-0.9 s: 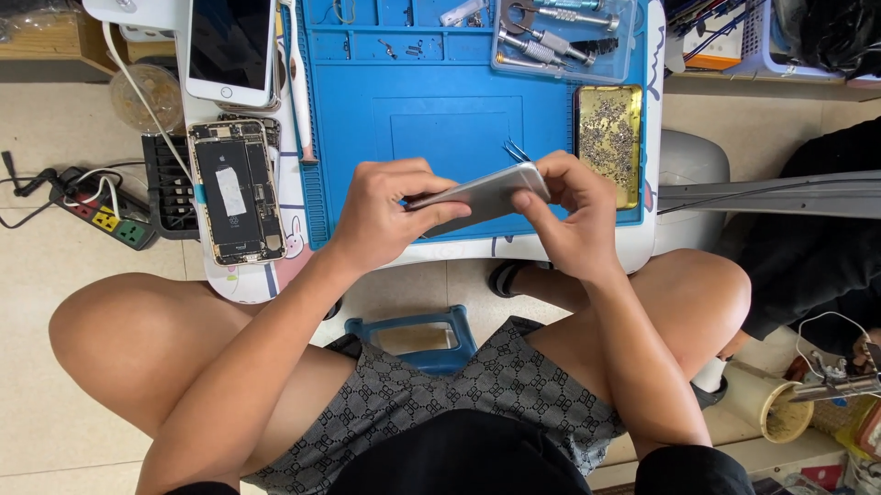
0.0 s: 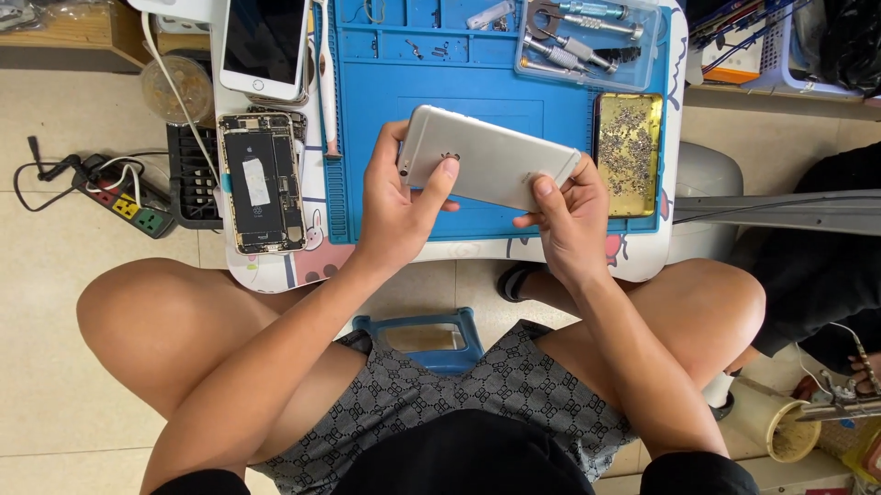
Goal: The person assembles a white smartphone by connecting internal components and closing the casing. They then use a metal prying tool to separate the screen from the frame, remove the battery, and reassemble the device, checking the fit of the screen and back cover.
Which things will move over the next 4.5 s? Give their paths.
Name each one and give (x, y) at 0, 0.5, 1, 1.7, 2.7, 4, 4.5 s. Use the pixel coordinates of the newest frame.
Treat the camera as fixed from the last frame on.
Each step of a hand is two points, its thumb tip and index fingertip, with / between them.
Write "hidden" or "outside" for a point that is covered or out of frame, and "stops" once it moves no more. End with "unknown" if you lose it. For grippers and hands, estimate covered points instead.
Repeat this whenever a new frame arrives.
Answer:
white smartphone with silver back: (489, 161) (490, 166) (490, 166) (490, 166) (521, 248) (476, 238) (502, 225)
left hand: (452, 164)/(436, 133) (452, 172)/(432, 141) (451, 176)/(432, 144) (449, 174)/(431, 143) (486, 263)/(499, 258) (475, 239)/(466, 219) (476, 224)/(476, 203)
right hand: (545, 178)/(553, 174) (548, 186)/(557, 180) (545, 184)/(553, 179) (544, 183)/(551, 178) (543, 263)/(549, 255) (544, 275)/(552, 269) (553, 247)/(548, 233)

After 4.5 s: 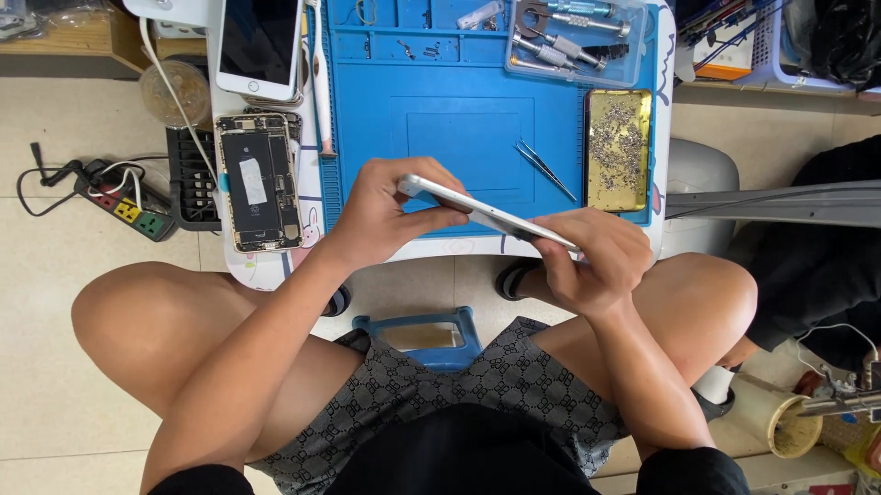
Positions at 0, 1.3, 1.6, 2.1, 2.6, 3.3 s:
white smartphone with silver back: (491, 217) (382, 82) (271, 16) (271, 21) stops
white smartphone with black screen: (259, 37) outside outside (179, 1) (497, 194) (467, 183)
left hand: (465, 216)/(464, 195) (250, 22)/outside (123, 40)/(89, 10) (213, 55)/(148, 2) (472, 293)/(495, 203) (492, 197)/(502, 176)
right hand: (539, 236)/(536, 223) (389, 108)/(389, 110) (285, 41)/(291, 56) (283, 49)/(307, 59) (520, 186)/(509, 179) (529, 172)/(549, 162)

